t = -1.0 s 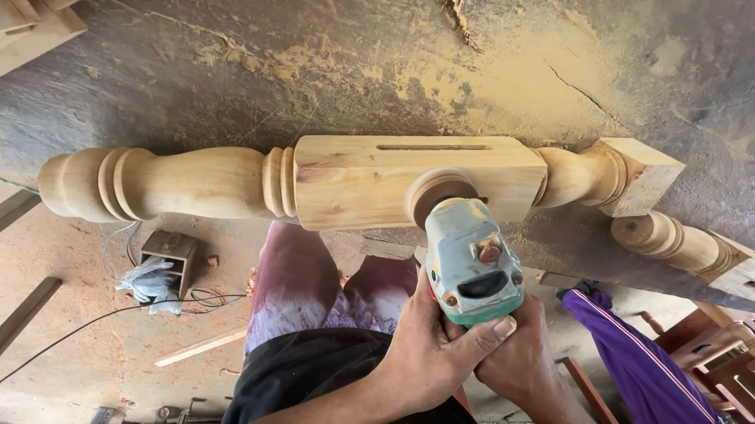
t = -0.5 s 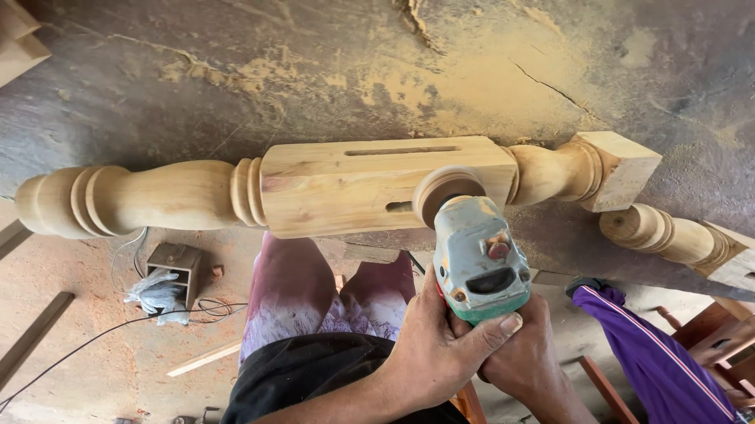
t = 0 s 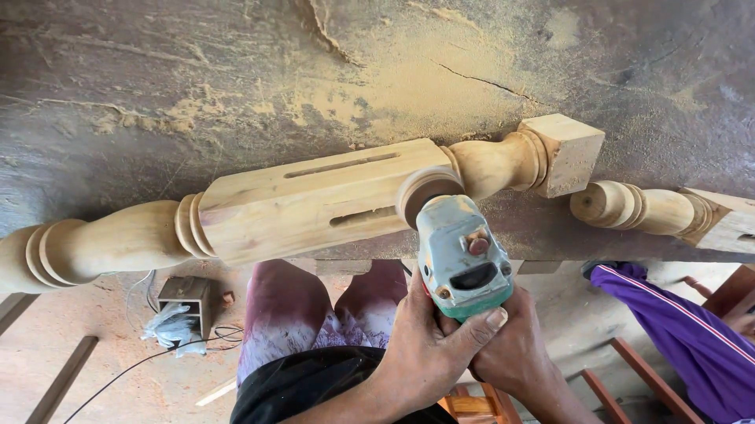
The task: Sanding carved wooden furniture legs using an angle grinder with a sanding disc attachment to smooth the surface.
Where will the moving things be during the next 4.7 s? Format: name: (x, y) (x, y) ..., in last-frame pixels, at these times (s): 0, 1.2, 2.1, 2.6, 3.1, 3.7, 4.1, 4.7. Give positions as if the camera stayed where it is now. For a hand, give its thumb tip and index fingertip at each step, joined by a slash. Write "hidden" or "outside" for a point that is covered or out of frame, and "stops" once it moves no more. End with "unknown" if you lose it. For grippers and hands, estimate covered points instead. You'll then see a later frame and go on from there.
grey and green angle grinder: (460, 253) (574, 240) (568, 250) (553, 258) (567, 246) (565, 240) (568, 245) (638, 259)
carved wooden furniture leg: (301, 206) (301, 206) (301, 206) (301, 206) (301, 206) (301, 206) (301, 206) (285, 211)
left hand: (498, 316)/(470, 261) (593, 312)/(549, 247) (600, 317)/(564, 281) (583, 323)/(551, 288) (601, 313)/(564, 276) (600, 306)/(569, 274) (605, 309)/(567, 277) (387, 253)/(364, 178)
right hand: (443, 320)/(447, 306) (539, 295)/(543, 270) (537, 304)/(539, 283) (527, 314)/(527, 293) (535, 303)/(540, 281) (535, 298)/(539, 276) (538, 304)/(542, 282) (597, 306)/(609, 275)

